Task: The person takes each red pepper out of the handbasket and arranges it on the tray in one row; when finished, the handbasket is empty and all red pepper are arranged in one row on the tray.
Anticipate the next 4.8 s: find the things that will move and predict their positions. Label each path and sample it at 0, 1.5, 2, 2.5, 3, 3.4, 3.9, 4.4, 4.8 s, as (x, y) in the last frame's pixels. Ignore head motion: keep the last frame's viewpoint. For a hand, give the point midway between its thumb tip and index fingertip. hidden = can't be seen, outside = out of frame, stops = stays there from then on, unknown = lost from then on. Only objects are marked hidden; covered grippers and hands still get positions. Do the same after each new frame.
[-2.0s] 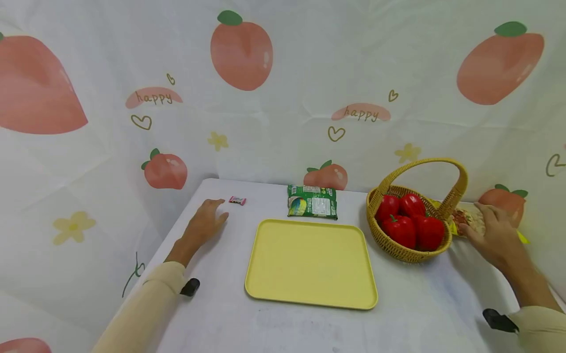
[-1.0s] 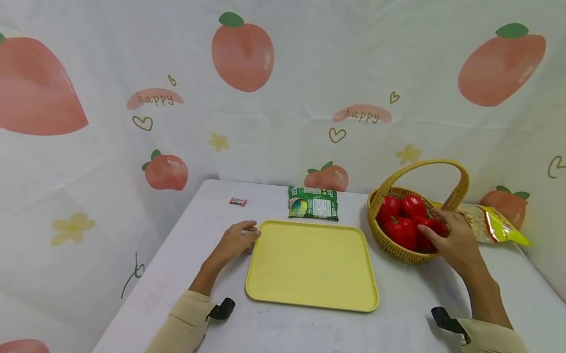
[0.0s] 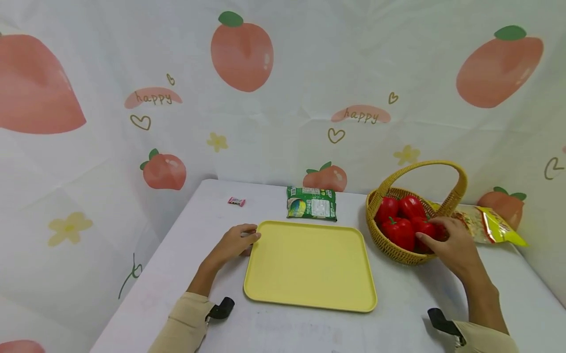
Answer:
red bell pepper: (425, 233) (420, 212) (379, 217) (338, 223) (309, 228) (293, 229) (276, 230) stops
right hand: (423, 229) (431, 215) (385, 219) (343, 223) (312, 227) (294, 228) (278, 230) (274, 230) (273, 230)

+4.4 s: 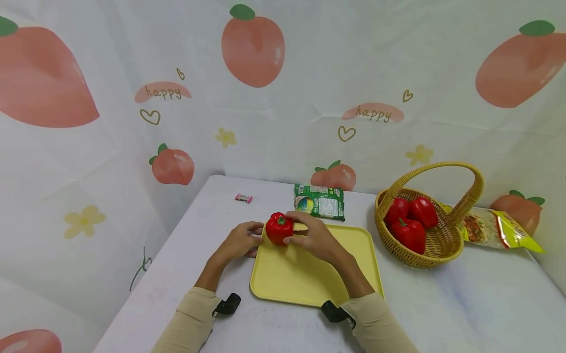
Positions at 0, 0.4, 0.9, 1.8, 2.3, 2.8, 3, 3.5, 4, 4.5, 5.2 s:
right hand: (282, 229) (281, 229) (280, 229) (305, 223) (340, 211) (380, 208) (397, 208) (411, 217) (408, 221) (406, 224) (405, 226)

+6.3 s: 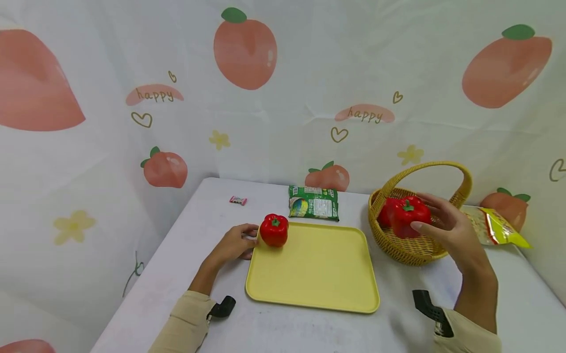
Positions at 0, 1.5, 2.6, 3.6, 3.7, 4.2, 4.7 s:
red bell pepper: (409, 216) (311, 229) (302, 232) stops
right hand: (415, 209) (311, 225) (302, 229) (320, 219) (326, 217) (358, 209) (399, 200)

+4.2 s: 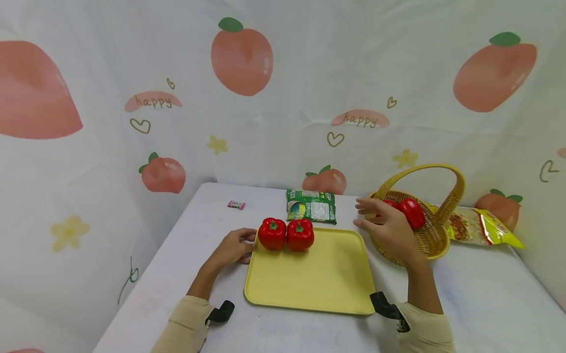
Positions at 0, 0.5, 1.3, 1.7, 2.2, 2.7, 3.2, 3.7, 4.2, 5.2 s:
red bell pepper: (412, 213) (412, 213) (412, 213) (412, 213) (410, 214) (411, 216) (414, 214) (412, 215) (390, 220) (339, 227)
right hand: (355, 212) (395, 201) (406, 194) (403, 199) (402, 206) (404, 209) (410, 203) (412, 208) (396, 216) (343, 225)

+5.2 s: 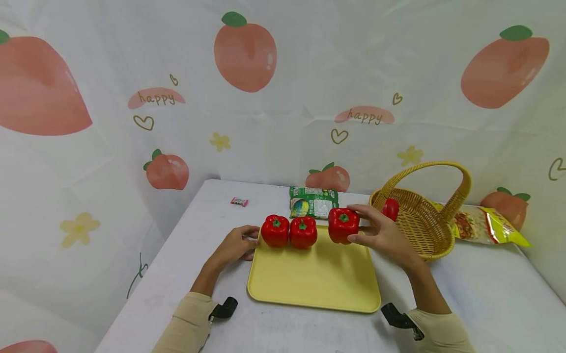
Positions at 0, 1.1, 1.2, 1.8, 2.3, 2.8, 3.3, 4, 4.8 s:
red bell pepper: (343, 226) (336, 229) (335, 230) (331, 234) stops
right hand: (346, 223) (339, 227) (337, 228) (333, 231) (333, 233) (334, 234) (334, 233) (336, 232) (382, 220)

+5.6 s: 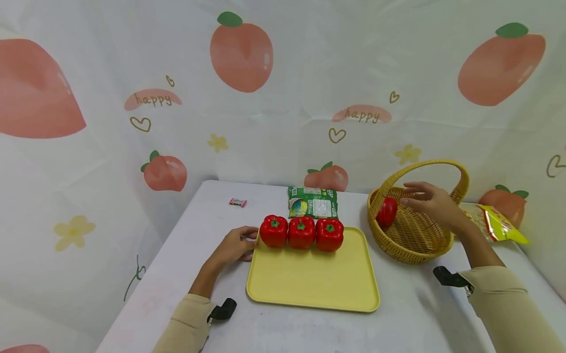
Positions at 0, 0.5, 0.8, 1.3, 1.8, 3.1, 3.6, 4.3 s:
red bell pepper: (386, 212) (386, 212) (386, 212) (386, 213) (387, 214) (402, 220) (400, 222) (384, 227)
right hand: (402, 193) (394, 196) (389, 200) (387, 204) (387, 206) (407, 213) (405, 217) (389, 223)

